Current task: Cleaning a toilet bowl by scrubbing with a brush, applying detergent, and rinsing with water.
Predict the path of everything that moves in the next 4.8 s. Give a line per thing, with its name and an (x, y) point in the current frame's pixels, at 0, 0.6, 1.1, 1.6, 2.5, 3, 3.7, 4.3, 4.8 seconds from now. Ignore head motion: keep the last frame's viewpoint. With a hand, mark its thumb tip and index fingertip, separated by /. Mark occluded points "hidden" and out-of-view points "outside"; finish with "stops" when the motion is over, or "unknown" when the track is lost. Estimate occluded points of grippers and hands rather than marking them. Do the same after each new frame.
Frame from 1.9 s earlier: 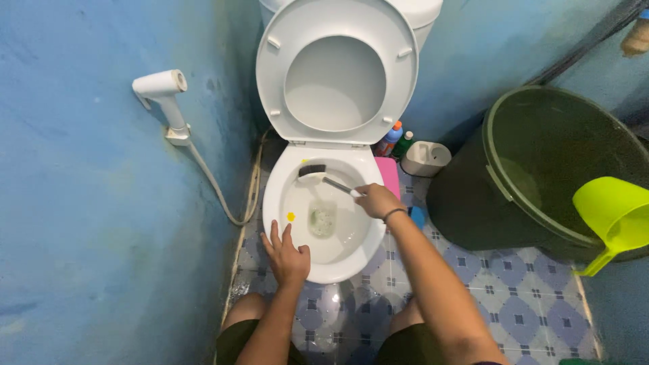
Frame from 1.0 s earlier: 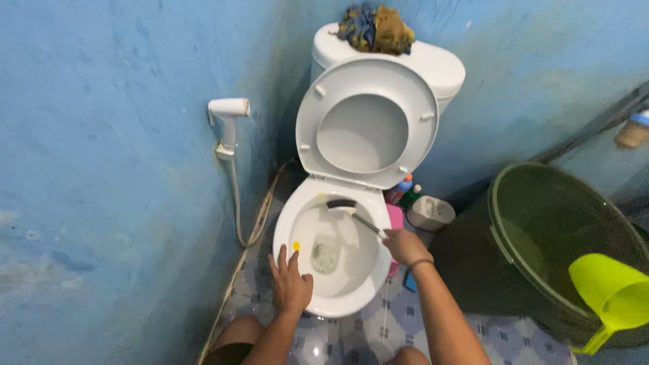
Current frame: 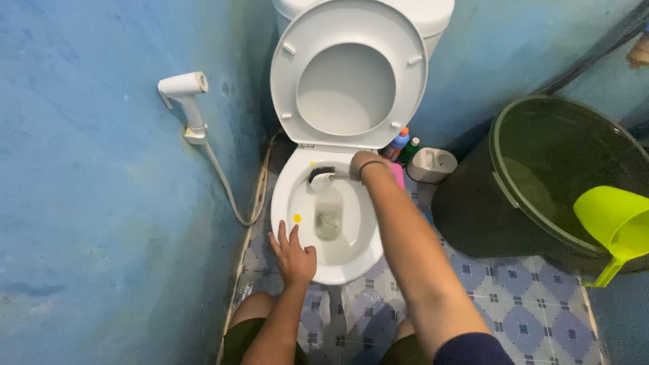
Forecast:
toilet brush with white head and black bristles: (340, 176) (365, 184) (361, 196) (365, 189) (340, 191) (371, 213) (321, 249) (302, 265) (314, 267)
lime green water dipper: (616, 223) (616, 223) (616, 223) (616, 223) (616, 223) (616, 223) (619, 222) (560, 202) (592, 187)
left hand: (305, 251)/(296, 228) (306, 251)/(297, 229) (304, 251)/(296, 228) (305, 251)/(297, 229) (304, 250)/(296, 228) (307, 245)/(297, 228) (325, 271)/(325, 263) (302, 289)/(302, 278) (308, 296)/(317, 296)
right hand: (361, 175)/(366, 177) (388, 199)/(387, 192) (380, 228)/(382, 213) (396, 217)/(389, 203) (377, 206)/(364, 196) (387, 258)/(388, 247) (610, 248)/(640, 266) (549, 218)/(575, 221) (594, 219)/(595, 229)

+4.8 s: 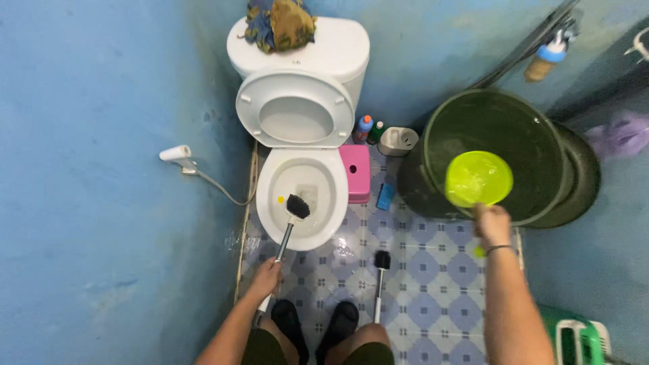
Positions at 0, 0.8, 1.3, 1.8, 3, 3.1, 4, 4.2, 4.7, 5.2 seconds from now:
toilet brush with white head and black bristles: (284, 243) (269, 239) (264, 203) (257, 196) (268, 223) (269, 222) (271, 223) (265, 212) (260, 207) (265, 237)
lime green water dipper: (479, 181) (315, 173) (316, 176) (317, 172) (347, 182) (345, 180) (329, 169) (355, 176) (495, 191) (491, 186)
left hand: (279, 263)/(287, 262) (266, 252)/(265, 257) (260, 227)/(256, 212) (244, 223)/(251, 203) (248, 241)/(247, 238) (248, 241)/(247, 239) (253, 241)/(253, 240) (258, 227)/(255, 232) (256, 216)/(253, 223) (261, 247)/(260, 252)
right hand: (478, 205)/(477, 212) (320, 190)/(332, 193) (322, 198)/(333, 201) (317, 197)/(325, 201) (348, 214)/(355, 214) (344, 213)/(353, 213) (333, 209)/(338, 207) (349, 216)/(353, 214) (484, 228)/(496, 230) (486, 215)/(488, 214)

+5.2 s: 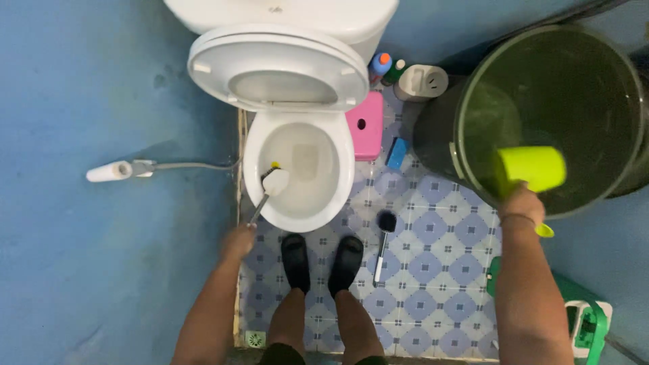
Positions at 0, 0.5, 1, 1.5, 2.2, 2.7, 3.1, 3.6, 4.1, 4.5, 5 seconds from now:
toilet brush with white head and black bristles: (258, 211) (279, 212) (280, 171) (225, 181) (259, 155) (257, 154) (244, 166) (239, 224) (273, 255) (294, 256) (307, 245)
lime green water dipper: (531, 170) (509, 159) (357, 155) (309, 146) (316, 150) (313, 152) (313, 155) (301, 171) (317, 203) (341, 215) (353, 209)
left hand: (254, 224)/(253, 226) (275, 231)/(274, 229) (273, 195)/(277, 174) (220, 206)/(225, 182) (248, 177)/(259, 156) (261, 158)/(243, 164) (244, 180)/(242, 174) (226, 250)/(237, 228) (260, 283)/(271, 258) (280, 285)/(290, 259) (293, 270)/(300, 248)
right hand: (515, 198)/(517, 195) (507, 192)/(510, 195) (363, 186)/(373, 182) (312, 170)/(325, 169) (318, 176)/(331, 174) (314, 178)/(325, 177) (316, 180)/(325, 178) (306, 201)/(317, 195) (323, 233)/(332, 226) (347, 245)/(355, 236) (355, 240)/(362, 231)

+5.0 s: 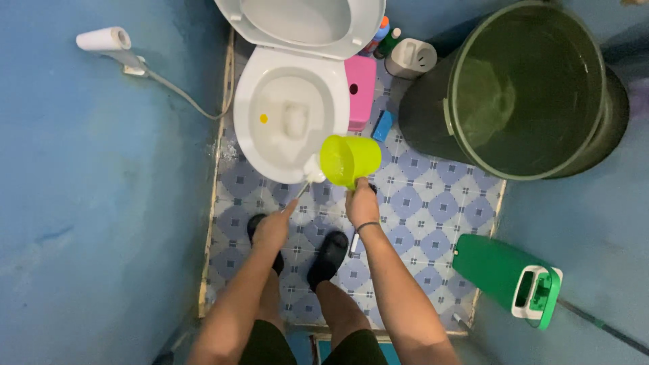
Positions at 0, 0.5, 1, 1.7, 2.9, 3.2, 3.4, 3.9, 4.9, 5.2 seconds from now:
toilet brush with white head and black bristles: (300, 195) (306, 187) (325, 109) (329, 131) (340, 116) (335, 83) (344, 128) (249, 196) (233, 204) (252, 146)
lime green water dipper: (350, 161) (355, 147) (376, 112) (401, 167) (479, 204) (497, 192) (502, 195) (542, 150) (507, 128) (516, 123)
left hand: (284, 219)/(292, 198) (294, 203)/(298, 190) (310, 137)/(322, 118) (308, 151)/(324, 138) (323, 127)/(342, 117) (322, 95)/(333, 83) (330, 139)/(324, 140) (240, 210)/(252, 206) (230, 232)/(229, 206) (251, 165)/(252, 146)
right hand: (350, 191)/(357, 184) (351, 182)/(359, 176) (367, 158)/(372, 153) (383, 200)/(389, 197) (455, 237)/(463, 235) (470, 225)/(479, 225) (475, 225)/(483, 225) (508, 185)/(520, 183) (486, 154)/(495, 156) (490, 153)/(496, 155)

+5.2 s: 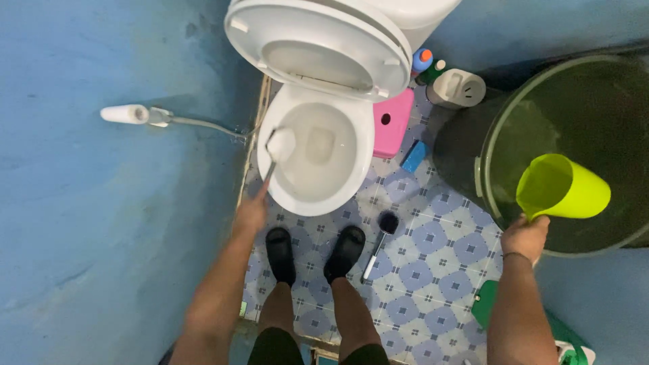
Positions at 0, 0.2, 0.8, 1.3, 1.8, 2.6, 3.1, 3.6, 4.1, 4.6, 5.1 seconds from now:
toilet brush with white head and black bristles: (268, 177) (266, 170) (258, 183) (253, 155) (260, 159) (258, 157) (260, 154) (263, 155) (272, 159) (268, 169) (276, 184)
lime green water dipper: (561, 189) (558, 192) (551, 194) (551, 192) (556, 184) (552, 185) (557, 180) (554, 185) (554, 182) (551, 184) (550, 173)
left hand: (263, 196)/(268, 176) (258, 191)/(268, 168) (248, 210)/(250, 186) (234, 185)/(247, 161) (255, 171)/(264, 156) (257, 162)/(247, 168) (257, 168)/(265, 149) (263, 159)/(251, 161) (274, 163)/(262, 159) (261, 178)/(275, 164) (270, 196)/(275, 174)
right hand: (524, 216)/(531, 220) (521, 218)/(527, 224) (514, 218)/(522, 226) (524, 209)/(531, 217) (526, 201)/(531, 203) (528, 200)/(529, 204) (527, 197)/(531, 198) (525, 203)/(527, 203) (525, 201)/(526, 202) (521, 201)/(526, 203) (545, 183)/(544, 191)

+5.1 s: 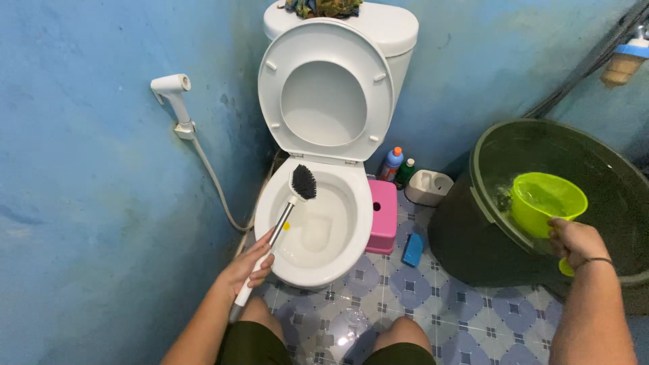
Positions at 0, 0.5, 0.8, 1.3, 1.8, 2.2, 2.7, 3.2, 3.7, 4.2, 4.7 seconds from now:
toilet brush with white head and black bristles: (276, 235) (288, 247) (294, 248) (294, 249) (291, 245) (277, 243) (249, 232) (277, 229) (292, 232) (270, 240) (273, 233)
lime green water dipper: (547, 206) (528, 182) (473, 166) (358, 189) (336, 186) (315, 185) (336, 177) (336, 163) (353, 171) (545, 168) (574, 211)
left hand: (269, 245)/(275, 228) (281, 258)/(289, 242) (288, 255)/(296, 242) (292, 258)/(295, 242) (291, 250)/(290, 238) (280, 255)/(276, 238) (235, 261)/(246, 238) (278, 236)/(279, 224) (289, 234)/(299, 228) (270, 251)/(272, 233) (251, 248)/(257, 235)
right hand: (550, 218)/(554, 225) (538, 205)/(545, 226) (489, 186)/(486, 196) (371, 195)/(385, 199) (347, 176)/(357, 179) (318, 158)/(325, 162) (324, 162)/(328, 167) (331, 179)/(333, 182) (376, 208)/(375, 207) (524, 219)/(536, 217) (557, 244)/(576, 248)

